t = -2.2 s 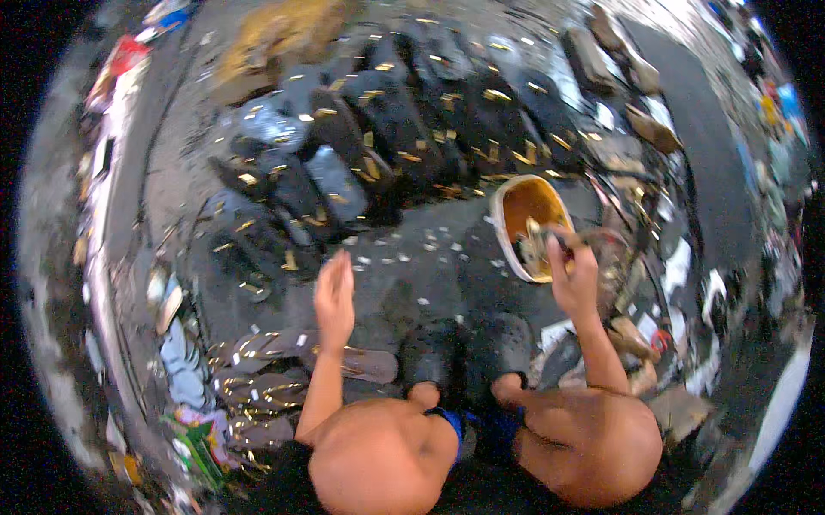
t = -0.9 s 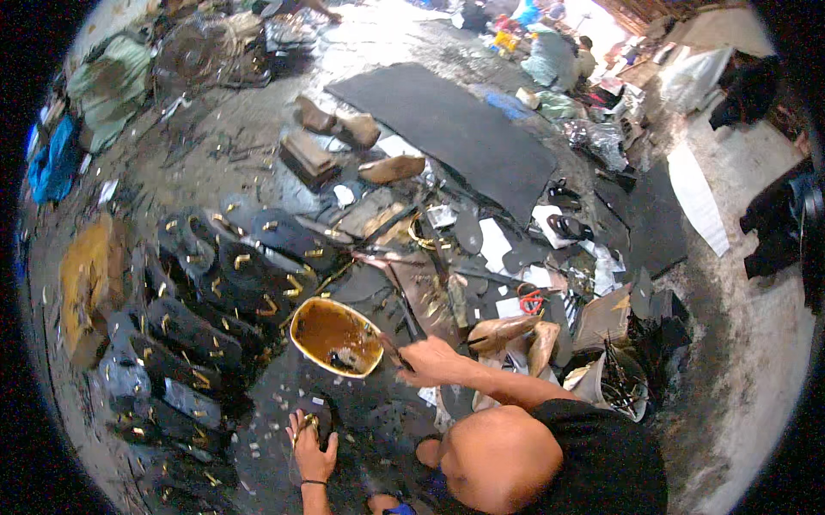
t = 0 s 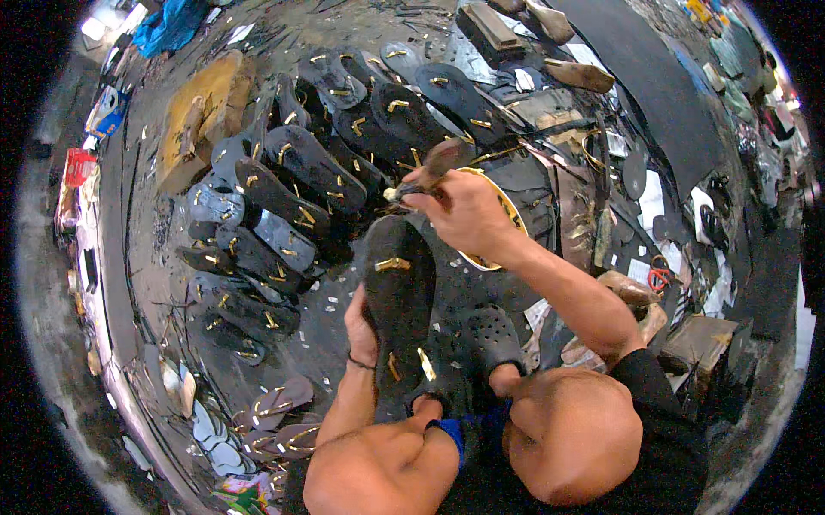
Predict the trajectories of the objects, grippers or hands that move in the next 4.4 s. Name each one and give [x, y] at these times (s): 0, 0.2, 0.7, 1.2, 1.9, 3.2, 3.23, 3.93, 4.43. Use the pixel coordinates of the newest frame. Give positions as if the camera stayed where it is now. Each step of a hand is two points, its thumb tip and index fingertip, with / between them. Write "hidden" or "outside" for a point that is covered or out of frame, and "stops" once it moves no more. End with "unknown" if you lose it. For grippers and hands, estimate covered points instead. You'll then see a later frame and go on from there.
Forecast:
wooden-handled glue brush: [425, 178] [419, 269] [439, 177] [489, 196] [394, 200] [439, 226] [427, 250] [403, 260] [455, 284]
black-soled flip-flop with gold straps: [398, 299] [374, 293] [368, 297] [358, 346] [358, 238] [334, 240] [335, 245] [387, 236] [288, 282]
left hand: [351, 280]/[385, 263] [334, 270]/[367, 254] [322, 282]/[359, 259] [339, 354]/[377, 338] [307, 234]/[371, 215] [280, 247]/[325, 222] [279, 247]/[322, 223] [312, 258]/[359, 238] [267, 304]/[270, 288]
right hand: [415, 204]/[413, 192] [411, 292]/[401, 280] [410, 216]/[406, 193] [485, 202]/[488, 191] [378, 242]/[373, 225] [391, 311]/[380, 296] [388, 321]/[378, 306] [384, 306]/[360, 284] [439, 309]/[436, 297]

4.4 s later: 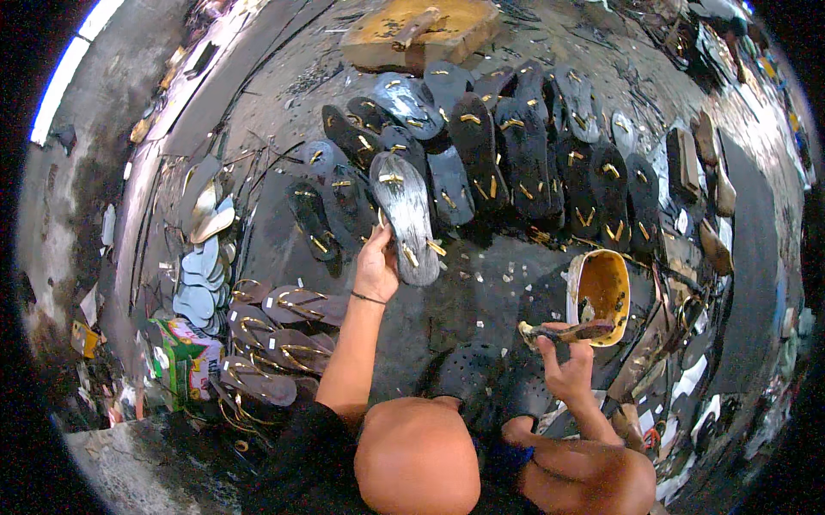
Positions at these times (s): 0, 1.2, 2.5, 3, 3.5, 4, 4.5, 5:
wooden-handled glue brush: [567, 332] [641, 332] [534, 295] [539, 331] [628, 329] [599, 241] [607, 307] [512, 396]
black-soled flip-flop with gold straps: [405, 216] [394, 115] stops
black-soled flip-flop with gold straps: [309, 305] [310, 299] [516, 312] [481, 279] [468, 320] [568, 256] [536, 240] [546, 242]
left hand: [387, 221]/[400, 211] [296, 283]/[295, 281] [480, 259]/[500, 248] [441, 235]/[463, 233] [428, 297]/[473, 307] [513, 205]/[552, 222] [469, 192]/[515, 202] [497, 190]/[532, 212]
right hand: [541, 341]/[545, 330] [610, 339]/[621, 346] [549, 291]/[556, 278] [531, 333]/[535, 316] [620, 336]/[627, 335] [565, 273]/[571, 251] [554, 329]/[564, 304] [520, 362]/[517, 338]

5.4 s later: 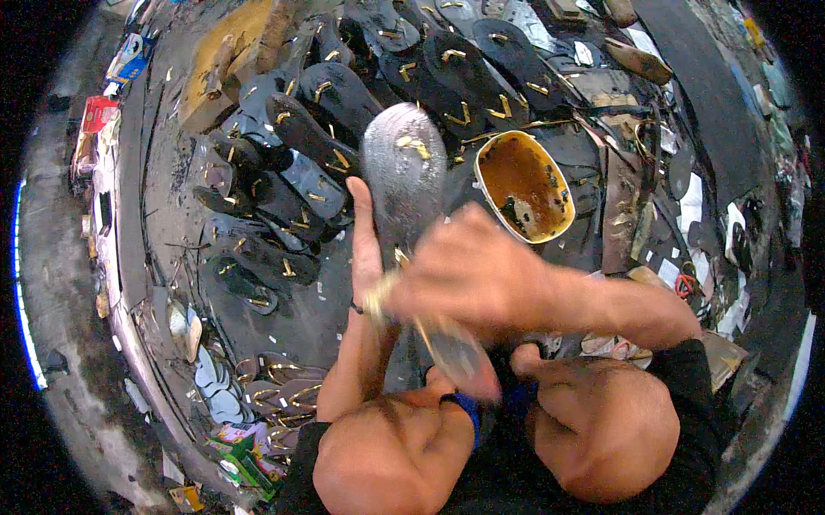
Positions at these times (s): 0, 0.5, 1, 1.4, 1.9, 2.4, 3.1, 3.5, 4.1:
wooden-handled glue brush: [432, 328] [470, 253] [460, 323] [460, 272] [508, 208] [557, 89] [567, 176] [566, 169] [602, 182]
black-soled flip-flop with gold straps: [405, 200] [361, 207] [388, 194] [342, 200] [292, 171] [282, 172] stops
left hand: [341, 183]/[412, 169] [298, 192]/[365, 171] [321, 195]/[392, 179] [304, 212]/[328, 197] [254, 183]/[263, 174] [214, 14]/[217, 18] [430, 276]/[424, 274] [214, 104]/[217, 99] [312, 350]/[300, 351]
right hand: [429, 316]/[396, 303] [433, 278]/[412, 250] [440, 315]/[406, 291] [445, 305]/[435, 291] [488, 242]/[497, 222] [527, 146]/[561, 125] [553, 208]/[576, 194] [559, 181]/[563, 173] [587, 200]/[595, 187]

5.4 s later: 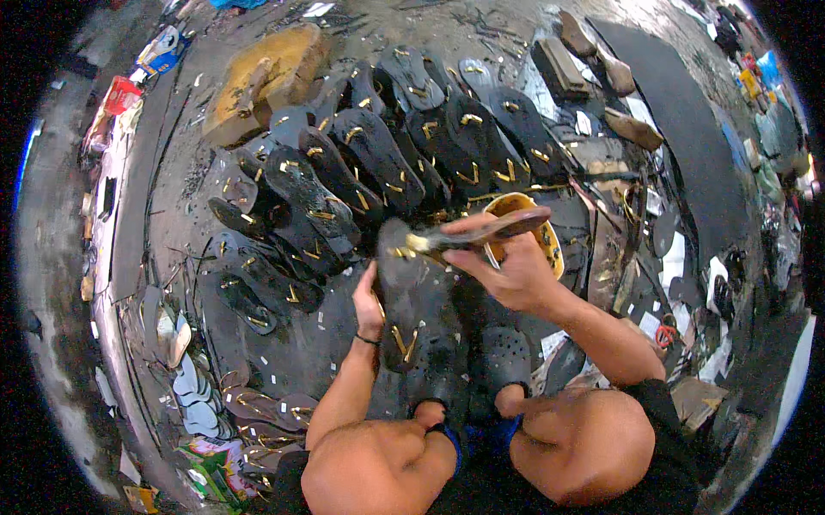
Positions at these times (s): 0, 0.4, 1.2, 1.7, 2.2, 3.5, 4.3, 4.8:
wooden-handled glue brush: [480, 232] [472, 186] [506, 236] [552, 288] [445, 330] [468, 229] [531, 284] [555, 257]
black-soled flip-flop with gold straps: [410, 294] [408, 292] [371, 320] [386, 309] [384, 240] [387, 245] [444, 181] [377, 163]
left hand: [376, 264]/[401, 250] [373, 265]/[400, 250] [341, 289]/[369, 273] [349, 303]/[376, 292] [351, 246]/[388, 233] [353, 254]/[390, 238] [432, 184]/[437, 178] [379, 308]/[390, 303]
right hand: [452, 258]/[446, 234] [455, 199]/[456, 182] [486, 248]/[488, 241] [542, 314]/[544, 304] [438, 321]/[416, 301] [437, 259]/[431, 233] [512, 298]/[513, 288] [534, 263]/[533, 253]

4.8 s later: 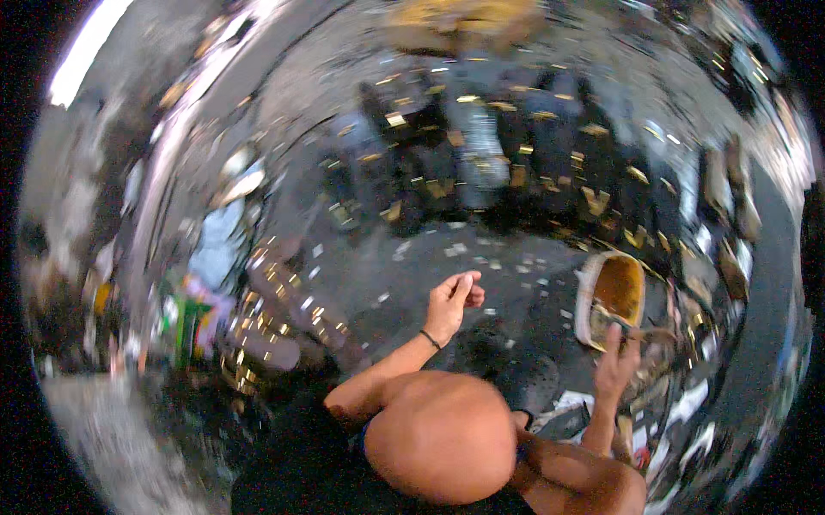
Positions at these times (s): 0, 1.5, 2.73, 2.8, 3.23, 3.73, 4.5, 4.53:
wooden-handled glue brush: [632, 332] [631, 354] [645, 323] [628, 337] [646, 315] [645, 248] [606, 301] [628, 297]
black-soled flip-flop with gold straps: [309, 309] [507, 293] [492, 280] [495, 281] [505, 271] [502, 280] [439, 292] [436, 306]
left hand: [468, 276]/[477, 277] [482, 330]/[469, 285] [490, 313]/[497, 282] [502, 309]/[509, 276] [514, 224]/[535, 236] [490, 234]/[525, 242] [426, 252]/[455, 254] [423, 261]/[453, 263]
right hand: [615, 326]/[617, 317] [614, 350]/[618, 344] [627, 322]/[635, 320] [621, 339]/[631, 338] [615, 318]/[622, 299] [610, 246]/[618, 236] [577, 304]/[582, 294] [592, 303]/[597, 294]

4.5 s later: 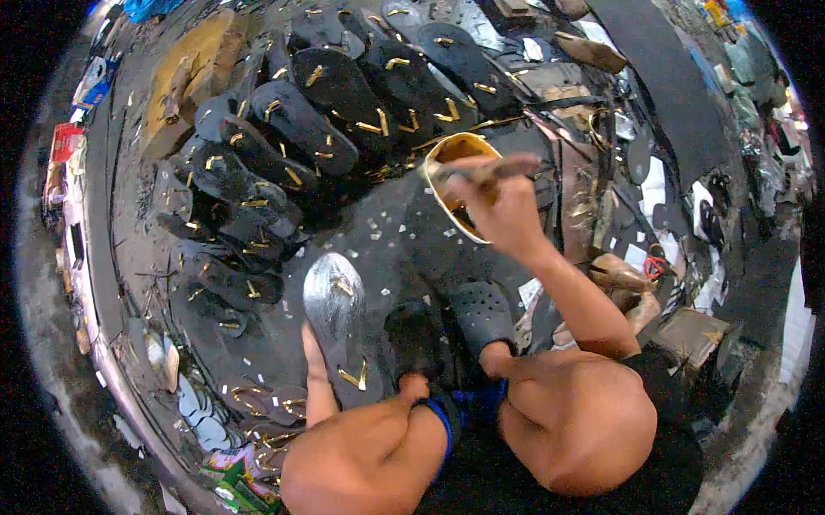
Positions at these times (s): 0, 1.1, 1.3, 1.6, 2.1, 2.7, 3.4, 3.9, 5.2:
wooden-handled glue brush: [483, 171] [412, 257] [402, 307] [373, 322] [390, 370] [458, 235] [502, 208] [492, 196] [403, 134]
black-soled flip-flop with gold straps: [342, 322] [324, 217] [296, 217] [344, 196] [336, 213] [293, 153] [218, 195] stops
black-soled flip-flop with gold straps: hidden hidden hidden hidden hidden hidden hidden [306, 412] [398, 266]
left hand: [295, 302]/[323, 277] [283, 237]/[322, 211] [267, 222]/[296, 199] [301, 224]/[345, 208] [300, 214]/[336, 194] [273, 181]/[294, 161] [273, 197]/[289, 188] [238, 409]/[232, 409] [337, 225]/[371, 210]
right hand: [449, 209]/[449, 197] [386, 274]/[360, 252] [391, 320]/[356, 299] [376, 319]/[344, 315] [389, 341]/[355, 336] [428, 260]/[422, 240] [480, 217]/[477, 207] [462, 222]/[461, 208] [391, 186]/[387, 169]

